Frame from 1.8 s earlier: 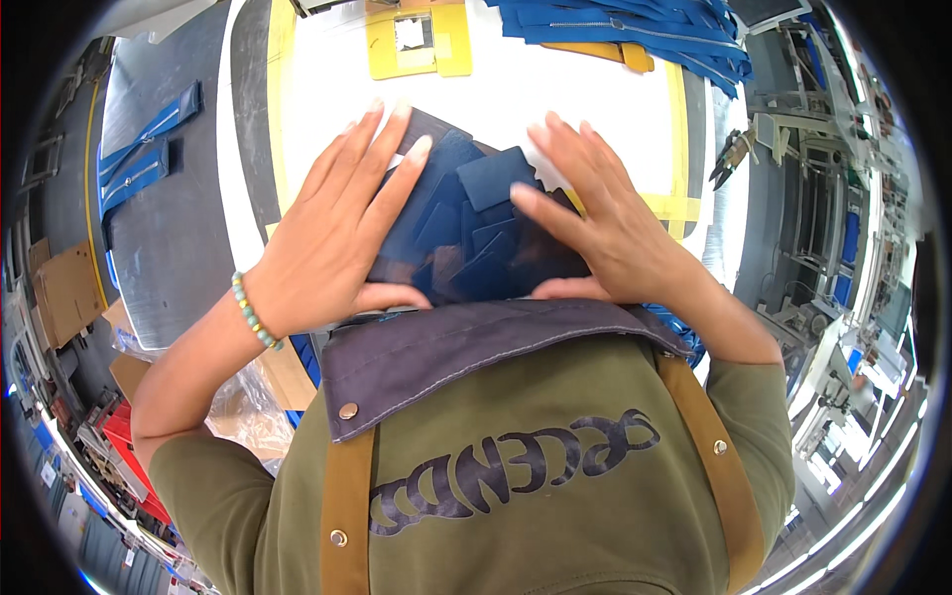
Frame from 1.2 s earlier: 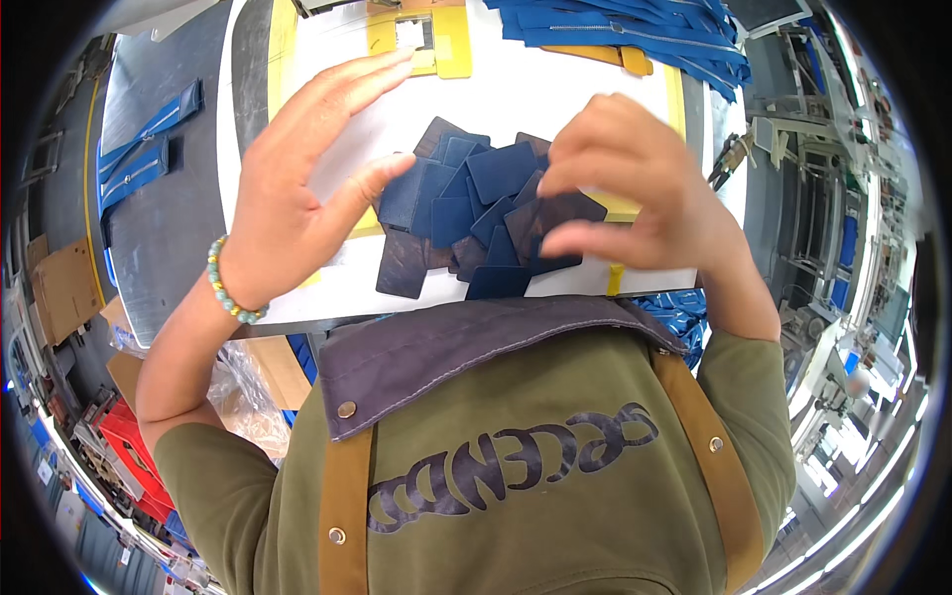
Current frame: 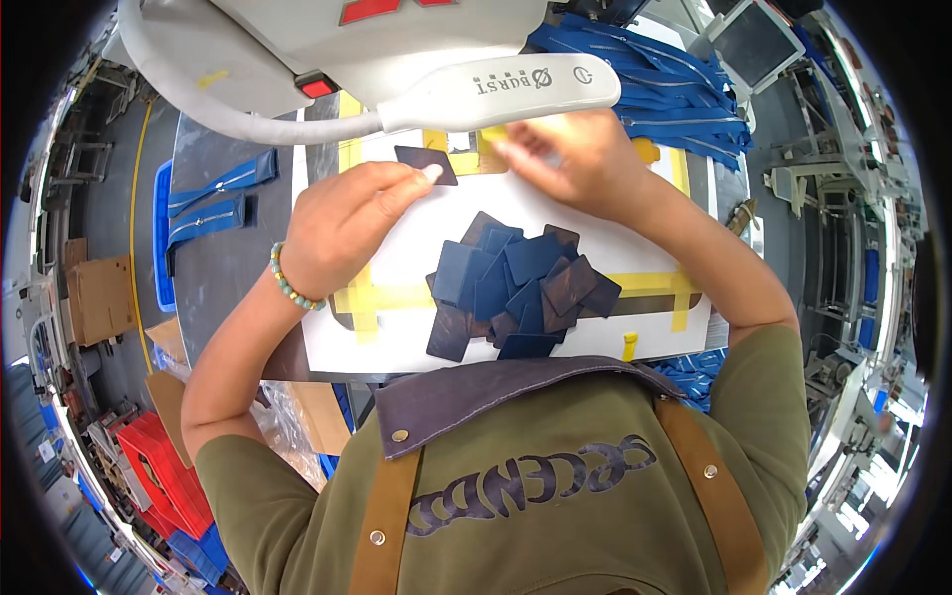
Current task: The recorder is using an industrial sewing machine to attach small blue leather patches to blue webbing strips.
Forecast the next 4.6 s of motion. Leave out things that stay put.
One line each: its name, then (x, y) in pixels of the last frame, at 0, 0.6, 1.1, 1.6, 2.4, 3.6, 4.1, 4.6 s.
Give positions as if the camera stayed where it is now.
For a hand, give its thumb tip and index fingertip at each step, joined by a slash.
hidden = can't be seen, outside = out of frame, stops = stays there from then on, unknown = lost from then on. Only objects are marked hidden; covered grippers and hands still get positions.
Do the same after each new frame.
small blue leather patch with dark backing: (427, 165) (458, 147) (461, 149) (464, 147) hidden hidden hidden hidden
left hand: (404, 199)/(425, 169) (416, 170)/(431, 154) (418, 168)/(433, 157) (424, 170)/(437, 155) (424, 164)/(437, 146) (452, 190)/(463, 150) (451, 185)/(450, 153) (456, 184)/(449, 155)
right hand: (505, 153)/(510, 134) (511, 160)/(492, 150) (511, 165)/(486, 156) (501, 161)/(488, 153) (493, 172)/(470, 155) (554, 150)/(538, 139) (667, 131)/(644, 113) (524, 171)/(494, 149)

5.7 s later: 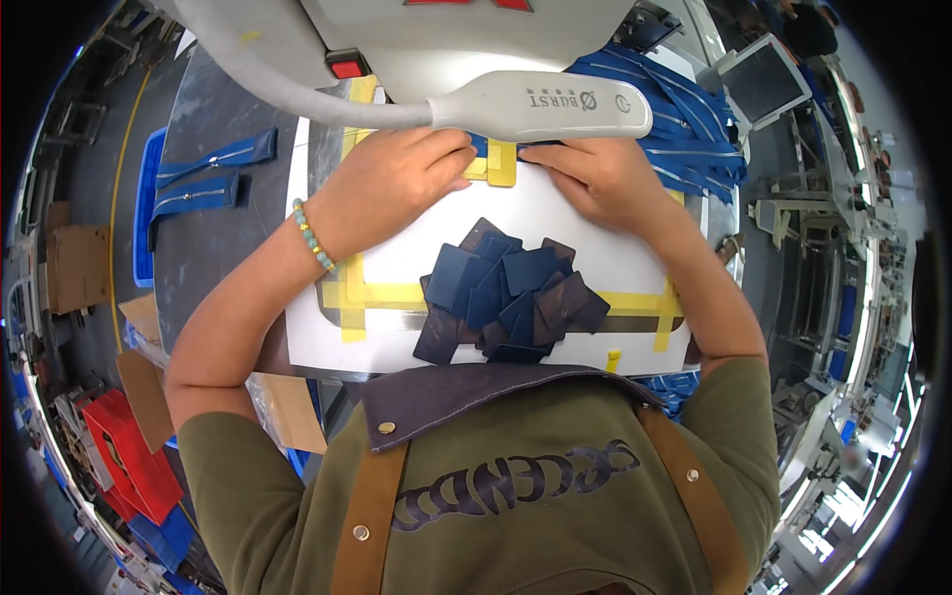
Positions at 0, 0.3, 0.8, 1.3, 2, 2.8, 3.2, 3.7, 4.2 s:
left hand: (460, 188)/(458, 161) (462, 184)/(463, 156) (429, 190)/(441, 162) (424, 196)/(437, 148) (430, 204)/(439, 152) (449, 209)/(451, 156) (459, 207)/(457, 156) (454, 196)/(465, 158) (453, 189)/(466, 154)
right hand: (553, 168)/(531, 157) (552, 172)/(528, 154) (532, 182)/(500, 159) (545, 160)/(540, 153) (520, 189)/(491, 151) (515, 193)/(486, 160) (518, 186)/(492, 162) (515, 181)/(494, 162) (525, 189)/(507, 167)

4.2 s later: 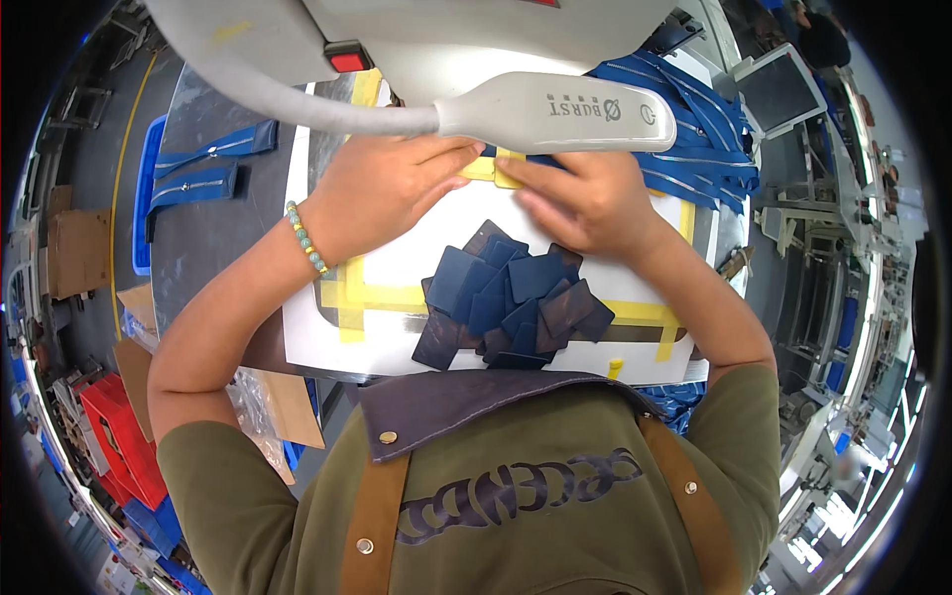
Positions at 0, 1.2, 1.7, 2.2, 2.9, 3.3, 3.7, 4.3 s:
small blue leather patch with dark backing: (488, 150) hidden (486, 142) (475, 132) hidden hidden hidden hidden
blue zipper strip: (541, 161) hidden hidden hidden hidden hidden hidden (456, 290)
left hand: (458, 187)/(473, 152) (432, 176)/(477, 149) (433, 177)/(470, 149) (432, 180)/(463, 152) (412, 167)/(429, 129) (400, 132)/(393, 109) (403, 141)/(399, 116) (451, 232)/(459, 179)
right hand: (533, 190)/(515, 168) (523, 201)/(511, 176) (533, 209)/(513, 175) (539, 212)/(507, 174) (527, 196)/(516, 154) (551, 175)/(538, 145) (564, 152)/(547, 136) (522, 355)/(488, 332)

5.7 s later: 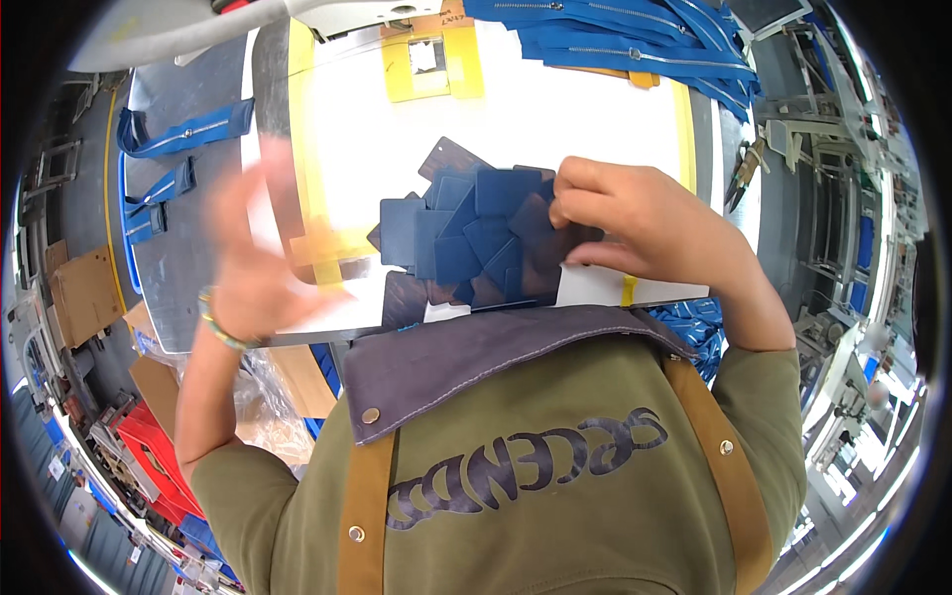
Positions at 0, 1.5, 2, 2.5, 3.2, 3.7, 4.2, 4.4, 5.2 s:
small blue leather patch with dark backing: hidden (359, 112) (340, 103) (399, 70) (430, 69) (431, 71) (432, 68) stops
pile of blue leather patches: (476, 238) (479, 210) stops
left hand: (324, 276)/(302, 222) (352, 157)/(360, 113) (309, 124)/(339, 87) (365, 112)/(391, 76) (379, 98)/(397, 78) (382, 102)/(391, 86) (393, 103)/(408, 89) (397, 99)/(409, 83) (397, 95)/(409, 79)
right hand: (580, 260)/(571, 226) (482, 127)/(469, 107) (476, 105)/(464, 80) (476, 102)/(449, 72) (485, 94)/(462, 69) (480, 99)/(451, 67) (489, 101)/(463, 64) outside (558, 41)/(550, 29)

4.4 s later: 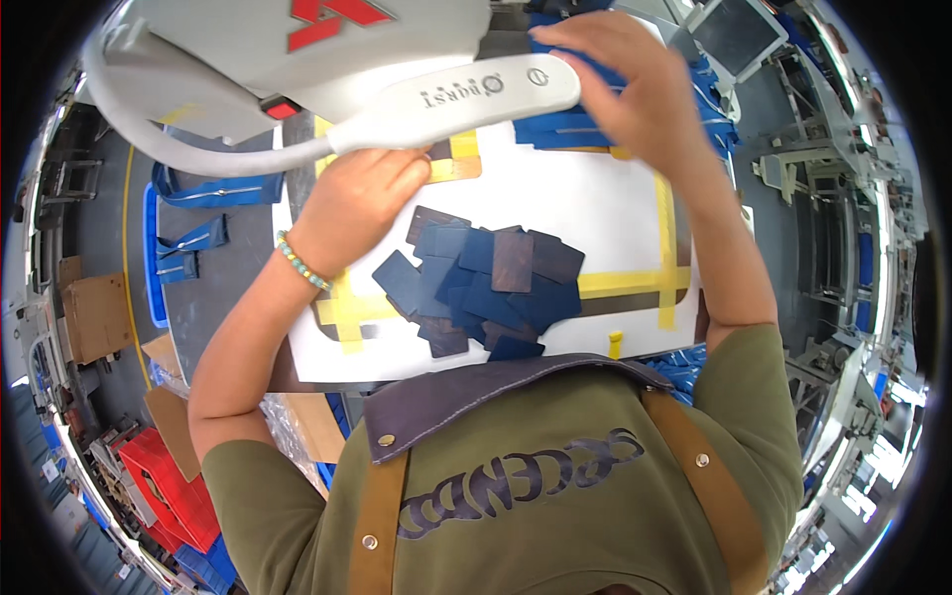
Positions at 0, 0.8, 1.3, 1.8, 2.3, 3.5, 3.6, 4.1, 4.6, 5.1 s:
small blue leather patch with dark backing: (439, 150) (434, 151) (426, 153) hidden hidden (435, 145) (435, 148) (417, 152) (428, 153) (433, 151)
blue zipper strip: hidden (540, 126) (488, 138) (468, 146) (521, 135) (586, 125) (590, 126) hidden hidden hidden
yellow hinged jig flap: (464, 143) (464, 143) hidden hidden hidden (458, 159) (456, 171) stops
left hand: (405, 181)/(415, 168) (405, 179)/(414, 168) (403, 186)/(408, 175) (426, 193)/(431, 159) (430, 188)/(426, 159) (428, 185)/(419, 160) (429, 186)/(419, 161) (388, 202)/(390, 158) (401, 210)/(419, 153) (421, 204)/(423, 156)
right hand: (555, 84)/(544, 53) (539, 127)/(533, 115) (475, 114)/(458, 95) (473, 127)/(464, 99) (593, 99)/(592, 91) (493, 165)/(474, 145) (479, 175)/(452, 154) (479, 178)/(440, 157) (467, 179)/(438, 160) (485, 165)/(454, 150)

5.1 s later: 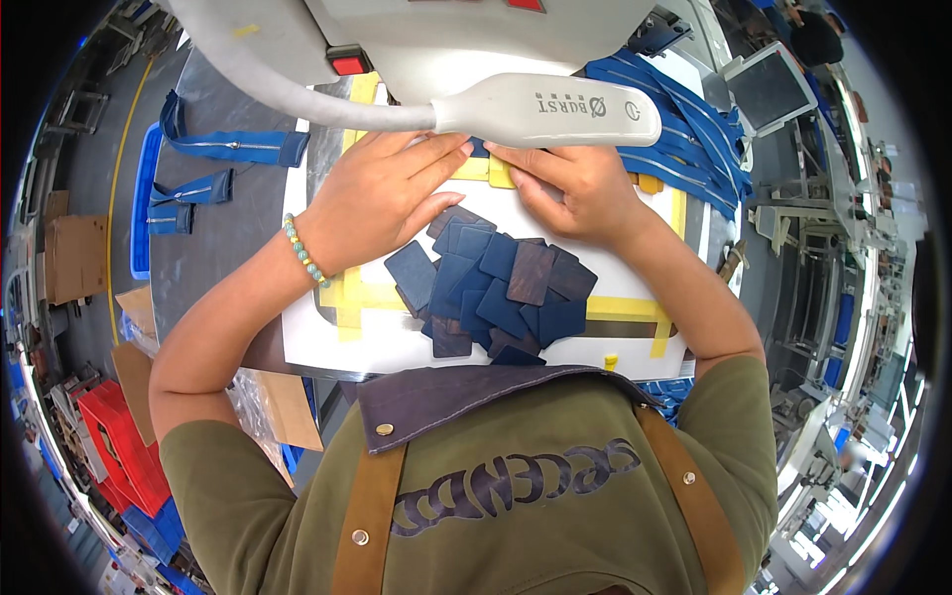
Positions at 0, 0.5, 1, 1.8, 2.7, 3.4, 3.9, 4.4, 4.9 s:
left hand: (452, 199)/(466, 150) (442, 194)/(458, 153) (447, 191)/(462, 151) (435, 187)/(453, 154) (437, 179)/(459, 150) (433, 185)/(453, 154) (439, 180)/(462, 153) (440, 181)/(463, 152) (431, 176)/(460, 154)
right hand: (524, 173)/(498, 152) (518, 179)/(489, 157) (519, 181)/(491, 156) (504, 183)/(501, 166) (528, 173)/(512, 144) (507, 155)/(494, 149) (519, 175)/(501, 154) stops

